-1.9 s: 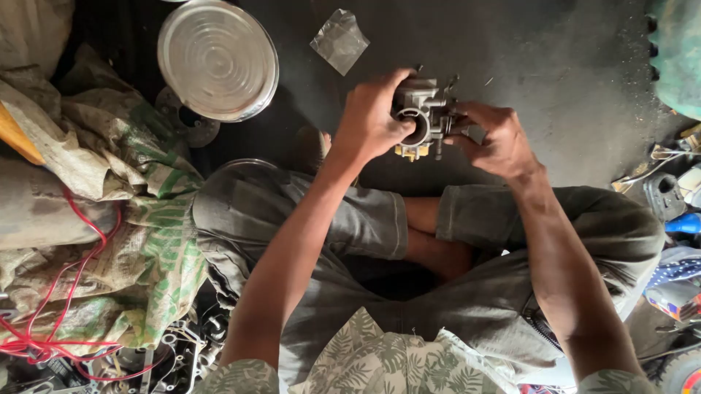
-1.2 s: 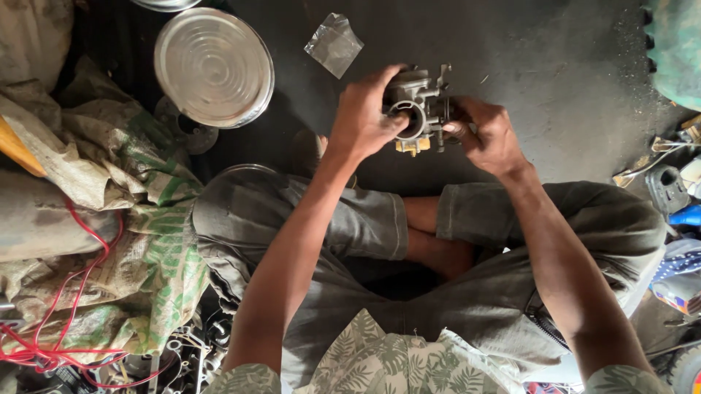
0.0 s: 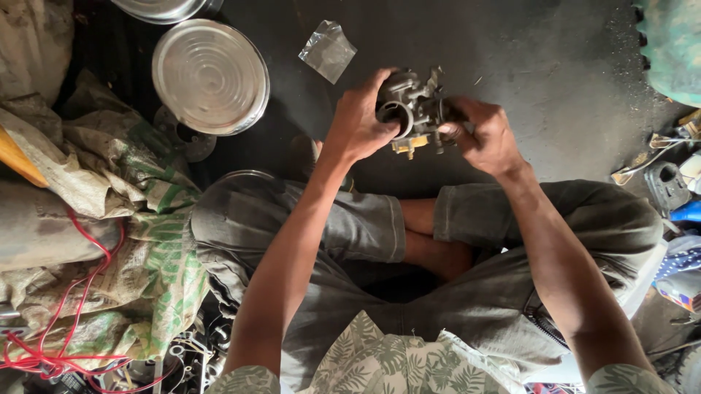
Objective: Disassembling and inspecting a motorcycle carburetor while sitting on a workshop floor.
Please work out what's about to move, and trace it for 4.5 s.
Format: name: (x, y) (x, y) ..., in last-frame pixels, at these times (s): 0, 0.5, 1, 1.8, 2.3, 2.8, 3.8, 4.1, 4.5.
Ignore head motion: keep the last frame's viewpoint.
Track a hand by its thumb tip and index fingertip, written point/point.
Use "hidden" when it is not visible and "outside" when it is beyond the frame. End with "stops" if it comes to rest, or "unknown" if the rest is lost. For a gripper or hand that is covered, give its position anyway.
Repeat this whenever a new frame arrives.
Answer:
metal carburetor body with yellow floats: (411, 112) (410, 113) (411, 114) (411, 119) (417, 118) (413, 115) (412, 111) (412, 95) (417, 106)
left hand: (396, 119)/(396, 71) (396, 117)/(399, 72) (395, 121)/(403, 73) (385, 119)/(404, 76) (400, 122)/(411, 76) (389, 115)/(401, 72) (391, 112)/(398, 71) (393, 98)/(389, 60) (390, 109)/(399, 65)
right hand: (438, 124)/(445, 106) (436, 129)/(444, 106) (434, 129)/(449, 113) (435, 145)/(444, 117) (439, 133)/(452, 111) (436, 136)/(447, 113) (446, 130)/(452, 97) (473, 101)/(489, 76) (451, 127)/(452, 97)

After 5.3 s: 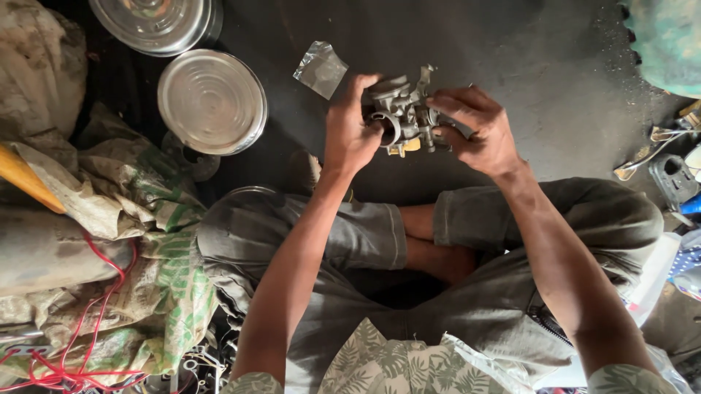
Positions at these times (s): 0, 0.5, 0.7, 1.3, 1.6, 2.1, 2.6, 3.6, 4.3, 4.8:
metal carburetor body with yellow floats: (400, 114) (399, 114) (395, 105) (399, 115) (394, 103) (401, 118) (400, 112) (400, 108) (412, 120) (412, 121)
left hand: (375, 120)/(376, 76) (384, 121)/(378, 79) (371, 113)/(366, 71) (378, 120)/(375, 79) (369, 110)/(363, 68) (379, 121)/(380, 81) (372, 113)/(369, 80) (377, 111)/(376, 77) (392, 138)/(395, 78) (388, 130)/(394, 79)
right hand: (436, 130)/(430, 101) (433, 122)/(441, 95) (443, 118)/(448, 91) (427, 126)/(448, 92) (436, 119)/(448, 94) (437, 125)/(433, 108) (444, 115)/(443, 97) (429, 129)/(439, 94) (432, 128)/(437, 103) (429, 131)/(436, 108)

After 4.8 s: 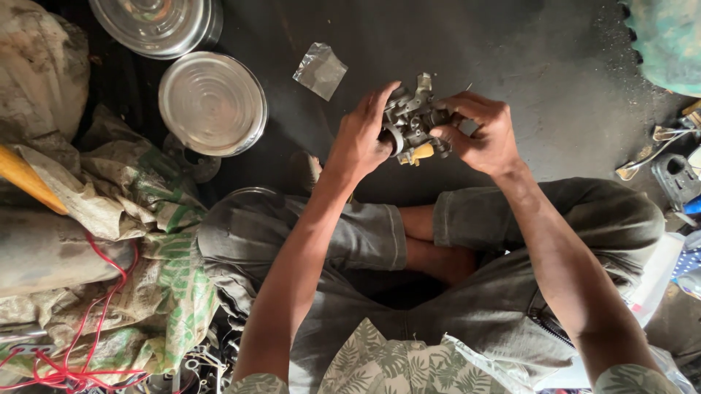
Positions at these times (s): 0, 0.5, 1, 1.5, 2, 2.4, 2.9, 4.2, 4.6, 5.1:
metal carburetor body with yellow floats: (413, 121) (414, 122) (413, 123) (411, 124) (405, 127) (409, 124) (408, 123) (389, 135) (388, 125) (378, 187)
left hand: (389, 130)/(395, 79) (385, 138)/(399, 75) (388, 134)/(402, 78) (386, 133)/(397, 81) (378, 129)/(395, 84) (384, 128)/(394, 80) (380, 128)/(394, 80) (371, 107)/(380, 103) (387, 110)/(381, 85) (383, 105)/(378, 96)
right hand: (430, 132)/(437, 108) (431, 132)/(438, 108) (430, 134)/(437, 109) (430, 137)/(435, 109) (432, 150)/(429, 113) (428, 141)/(435, 106) (425, 133)/(448, 105) (421, 153)/(418, 117) (429, 132)/(421, 132) (401, 171)/(392, 146)

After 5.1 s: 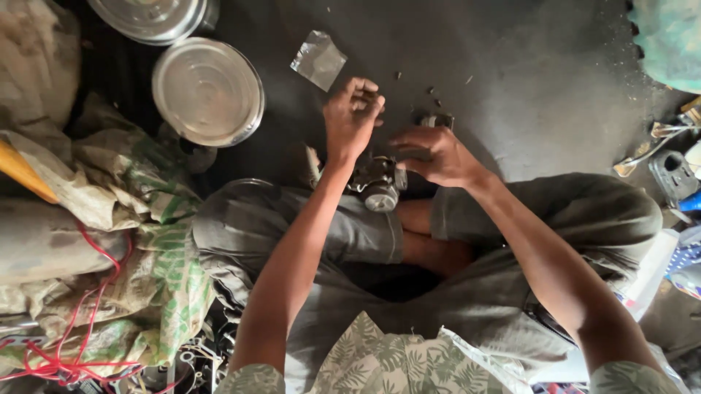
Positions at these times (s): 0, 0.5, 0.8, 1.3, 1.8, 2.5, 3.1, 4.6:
metal carburetor body with yellow floats: (376, 182) (375, 181) (374, 184) (412, 115) (383, 114) (386, 111) (347, 93) (366, 109)
left hand: (381, 98)/(375, 90) (376, 94)/(369, 84) (380, 96)/(373, 86) (421, 118)/(416, 74) (344, 82)/(375, 86) (347, 79)/(393, 83) (311, 80)/(336, 71) (329, 72)/(356, 78)
right hand: (399, 165)/(390, 140) (404, 214)/(381, 153) (389, 218)/(374, 160) (431, 124)/(415, 102) (417, 145)/(413, 111) (428, 132)/(416, 104) (403, 146)/(402, 131) (423, 116)/(417, 101)

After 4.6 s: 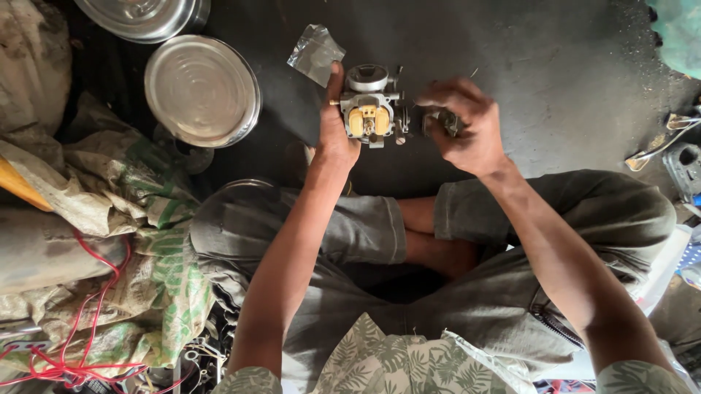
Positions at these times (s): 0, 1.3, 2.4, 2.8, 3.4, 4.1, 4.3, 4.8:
metal carburetor body with yellow floats: (370, 107) (375, 113) (386, 120) (385, 118) (378, 116) (383, 121) (380, 120) (385, 125)
left hand: (332, 70)/(360, 75) (343, 74)/(372, 81) (351, 84)/(368, 86) (349, 83)/(373, 67) (342, 81)/(364, 79) (350, 83)/(366, 87) (346, 80)/(369, 85) (352, 86)/(386, 98)
right hand: (429, 116)/(423, 100) (408, 128)/(411, 122) (415, 124)/(416, 125) (415, 140)/(417, 120) (411, 147)/(412, 110) (440, 93)/(427, 113) (420, 128)/(420, 115) (401, 170)/(403, 105)

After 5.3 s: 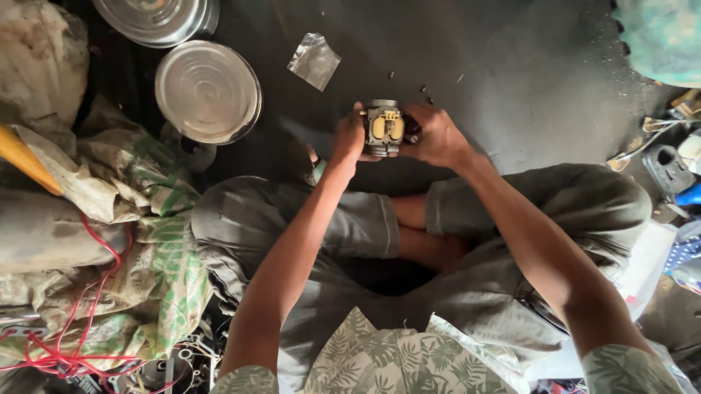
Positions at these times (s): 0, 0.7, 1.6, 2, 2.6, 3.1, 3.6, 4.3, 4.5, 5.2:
metal carburetor body with yellow floats: (384, 128) (382, 137) (386, 156) stops
small metal float bowl cover: hidden hidden (447, 134) (425, 167) (400, 153) (416, 128) (409, 131) (395, 138) (392, 139) (396, 144)
left hand: (357, 105)/(373, 116) (371, 154)/(358, 99) (343, 151)/(335, 111) (393, 165)/(389, 133) (387, 153)/(384, 123) (396, 121)/(405, 97) (392, 122)/(395, 113) (378, 129)/(385, 122) (374, 131)/(384, 123) (382, 158)/(380, 134)
right hand: (395, 153)/(402, 117) (402, 152)/(398, 109) (449, 123)/(454, 111) (429, 153)/(432, 137) (422, 144)/(416, 121) (427, 138)/(425, 107) (432, 129)/(417, 107) (406, 154)/(402, 125) (404, 157)/(402, 127) (398, 163)/(398, 138)

